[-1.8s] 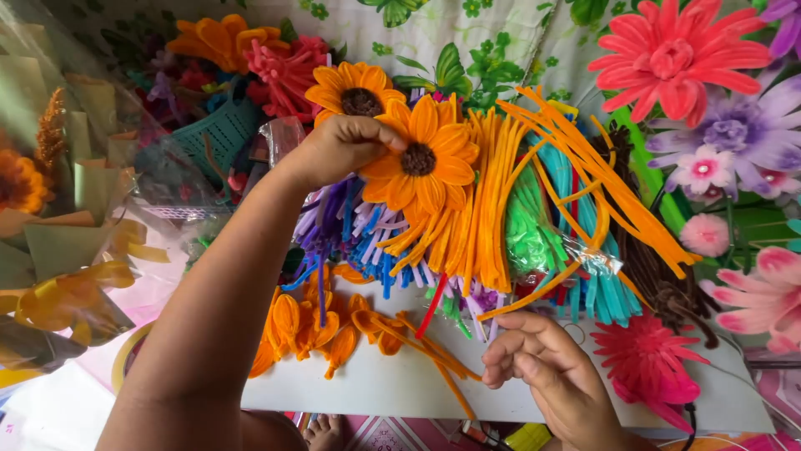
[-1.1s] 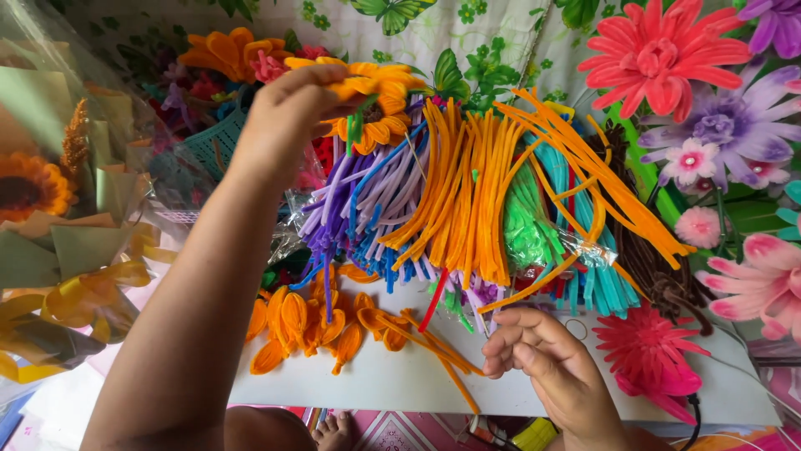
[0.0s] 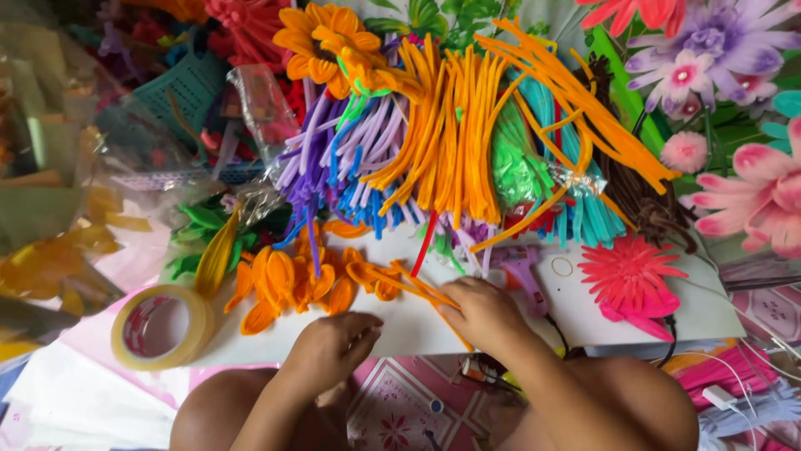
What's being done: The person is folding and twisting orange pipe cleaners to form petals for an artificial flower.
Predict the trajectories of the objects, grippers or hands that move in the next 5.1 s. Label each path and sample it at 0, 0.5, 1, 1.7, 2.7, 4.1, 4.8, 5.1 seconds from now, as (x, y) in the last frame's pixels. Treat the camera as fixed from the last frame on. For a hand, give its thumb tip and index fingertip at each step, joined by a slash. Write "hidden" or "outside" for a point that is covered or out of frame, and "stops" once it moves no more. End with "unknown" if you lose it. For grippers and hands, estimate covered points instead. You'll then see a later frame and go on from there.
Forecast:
long orange pipe cleaner: hidden hidden hidden hidden (413, 308) (378, 356) (396, 229) (379, 276)
short orange pipe cleaner: (438, 307) (441, 316) (427, 303) (413, 326) (422, 342) stops
short orange pipe cleaner: (429, 289) (431, 308) (417, 292) (412, 319) (418, 330) stops
left hand: (371, 338)/(375, 328) (400, 332)/(407, 320) (366, 267)/(371, 242) (413, 312)/(403, 317) (384, 401)/(391, 390) (217, 443)/(217, 415) (410, 344)/(415, 330) (434, 344)/(435, 332)
right hand: (444, 308)/(444, 292) (450, 313)/(458, 309) (438, 302)/(448, 301) (424, 332)/(436, 326) (449, 383)/(426, 346) (525, 318)/(517, 315) (478, 319)/(468, 309) (459, 338)/(453, 337)

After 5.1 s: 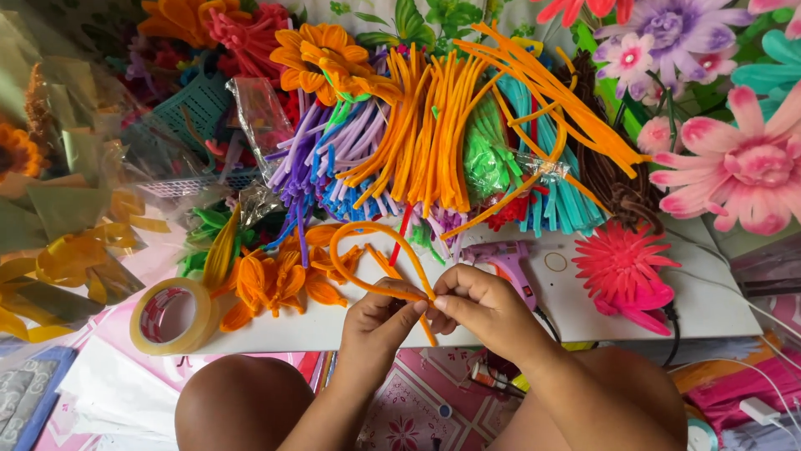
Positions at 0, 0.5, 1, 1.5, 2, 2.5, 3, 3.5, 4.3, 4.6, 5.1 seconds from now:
long orange pipe cleaner: (369, 244) (355, 264) (335, 302) (348, 317) (352, 316) (384, 325) (418, 339) (418, 327) (409, 315) (390, 298) (346, 271)
left hand: (419, 310)/(422, 300) (416, 314)/(413, 299) (407, 335)/(411, 297) (288, 321)/(291, 299) (348, 322)/(353, 308) (407, 334)/(411, 327) (410, 340)/(409, 336) (405, 329)/(405, 331) (410, 291)/(410, 299) (385, 271)/(388, 276) (355, 260)/(368, 264)
right hand: (442, 304)/(437, 303) (435, 320)/(432, 318) (428, 326)/(430, 336) (436, 332)/(438, 340) (439, 331)/(438, 338) (428, 339)/(423, 336) (435, 337)/(436, 340) (434, 328)/(427, 324) (415, 297)/(420, 307) (389, 301)/(388, 316) (406, 312)/(400, 289)

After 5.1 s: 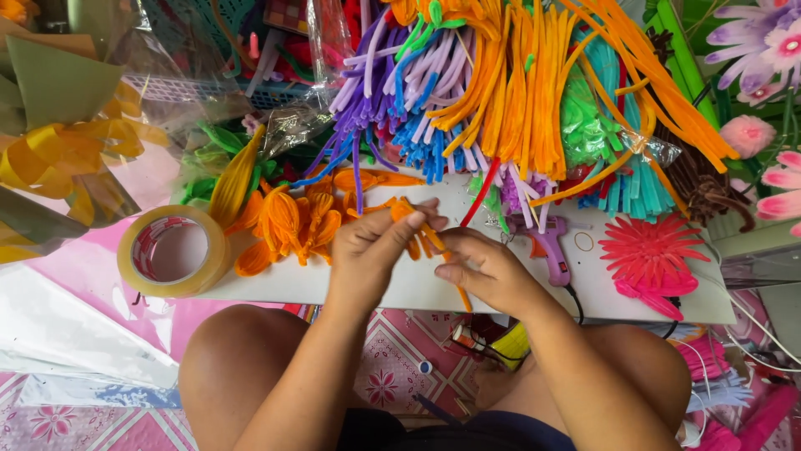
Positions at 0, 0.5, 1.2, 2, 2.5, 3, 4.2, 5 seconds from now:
long orange pipe cleaner: (408, 223) (392, 226) (411, 226) (437, 245) (446, 253) (443, 245) (475, 273) (490, 308)
short orange pipe cleaner: (447, 257) (454, 255) (451, 252) (441, 249) (459, 269) (453, 250) (476, 247) (511, 271)
left hand: (423, 211)/(435, 219) (413, 212)/(408, 248) (420, 230)/(432, 224) (440, 261)/(441, 257) (454, 259)/(446, 266) (441, 247)/(437, 252) (481, 279)/(467, 291) (489, 321)/(468, 336)
right hand: (439, 273)/(433, 246) (432, 220)/(433, 216) (464, 273)/(464, 269) (454, 270)/(454, 270) (459, 261)/(460, 254) (538, 255)/(511, 242) (476, 207)/(466, 208) (587, 200)/(583, 199)

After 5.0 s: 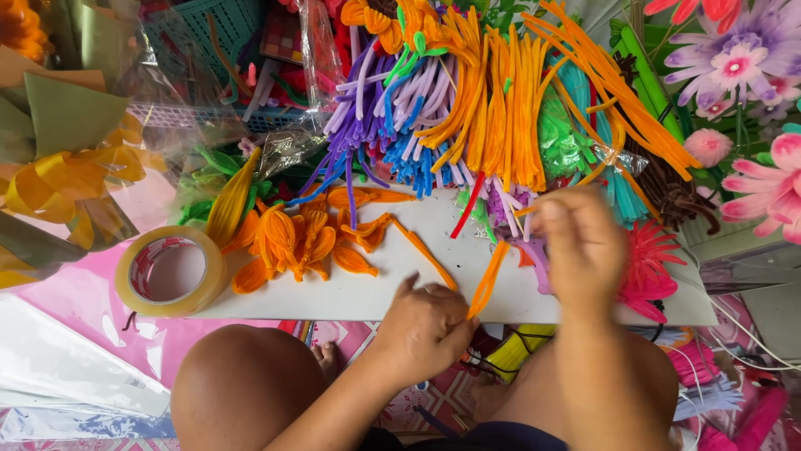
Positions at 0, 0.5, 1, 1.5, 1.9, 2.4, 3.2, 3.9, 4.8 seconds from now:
long orange pipe cleaner: (471, 314) (472, 332) (469, 330) (470, 325) (471, 320) (473, 314) (474, 321) (461, 315) (461, 283)
short orange pipe cleaner: (487, 278) (467, 345) (467, 329) (455, 363) (445, 368) (476, 283) (481, 324) (446, 294) (445, 265)
left hand: (470, 326)/(452, 342) (468, 346)/(448, 354) (474, 345)/(467, 343) (467, 333)/(472, 347) (465, 348)/(478, 352) (466, 324)/(468, 326) (475, 330)/(486, 328) (468, 312)/(471, 304) (446, 294)/(439, 284)
right hand: (547, 208)/(543, 207) (490, 332)/(491, 326) (491, 333)/(496, 329) (488, 329)/(493, 335) (489, 350)/(492, 344) (485, 315)/(499, 322) (491, 315)/(484, 312) (494, 310)/(487, 302) (478, 286)/(476, 290)

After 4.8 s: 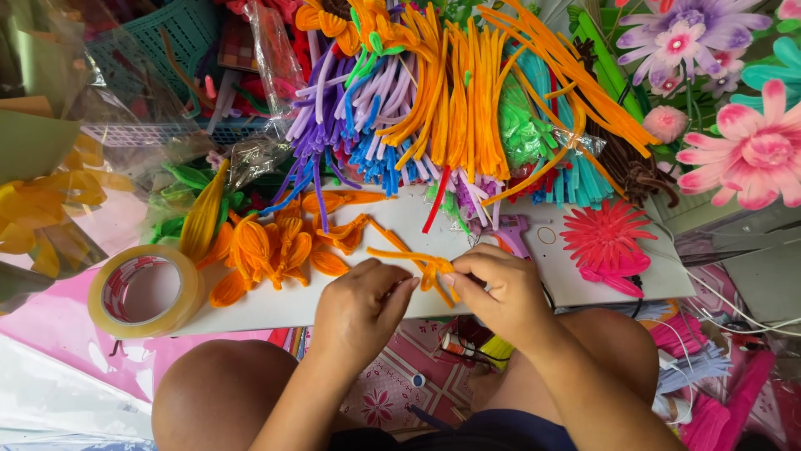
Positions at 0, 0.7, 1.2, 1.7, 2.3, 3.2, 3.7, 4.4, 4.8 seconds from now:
long orange pipe cleaner: (433, 274) (429, 303) (437, 291) (428, 275) (419, 274) (424, 349) (425, 347) (424, 342) (426, 337)
short orange pipe cleaner: (416, 258) (431, 298) (430, 316) (425, 305) (435, 308) (450, 313) (439, 325) (450, 310) (450, 307)
left hand: (419, 286)/(411, 277) (416, 301)/(420, 302) (427, 310)/(424, 310) (425, 291)/(418, 301) (400, 270)/(405, 245) (449, 340)/(452, 352) (454, 345)/(452, 353) (445, 324)/(452, 337) (444, 321)/(449, 337)
right hand: (450, 276)/(448, 280) (444, 310)/(448, 309) (445, 289)/(453, 308) (426, 306)/(437, 329) (426, 297)/(432, 327) (444, 325)/(436, 321) (437, 312)/(457, 322) (457, 301)/(452, 295) (463, 300)/(466, 302)

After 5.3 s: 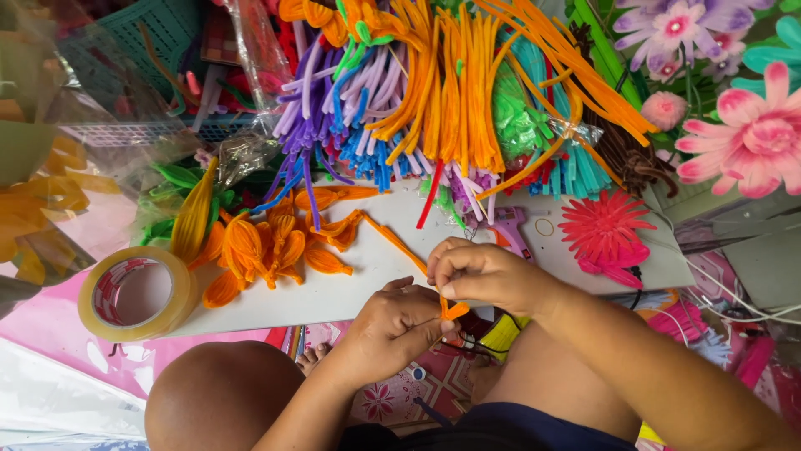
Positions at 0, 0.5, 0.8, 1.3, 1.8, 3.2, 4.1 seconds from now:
long orange pipe cleaner: (448, 313) (432, 293) (435, 298) (441, 307) (437, 306) (444, 302) (449, 339)
short orange pipe cleaner: (451, 308) (437, 280) (435, 298) (441, 307) (437, 306) (438, 334) (429, 372)
left hand: (453, 330)/(442, 342) (432, 291)/(425, 319) (442, 304)/(421, 330) (441, 322)/(430, 335) (432, 310)/(429, 299) (444, 312)/(448, 326) (457, 332)/(446, 349)
right hand: (451, 292)/(448, 295) (437, 289)/(436, 291) (437, 289)/(434, 282) (454, 307)/(454, 303) (448, 316)/(440, 312) (453, 289)/(442, 276) (468, 317)/(463, 315)

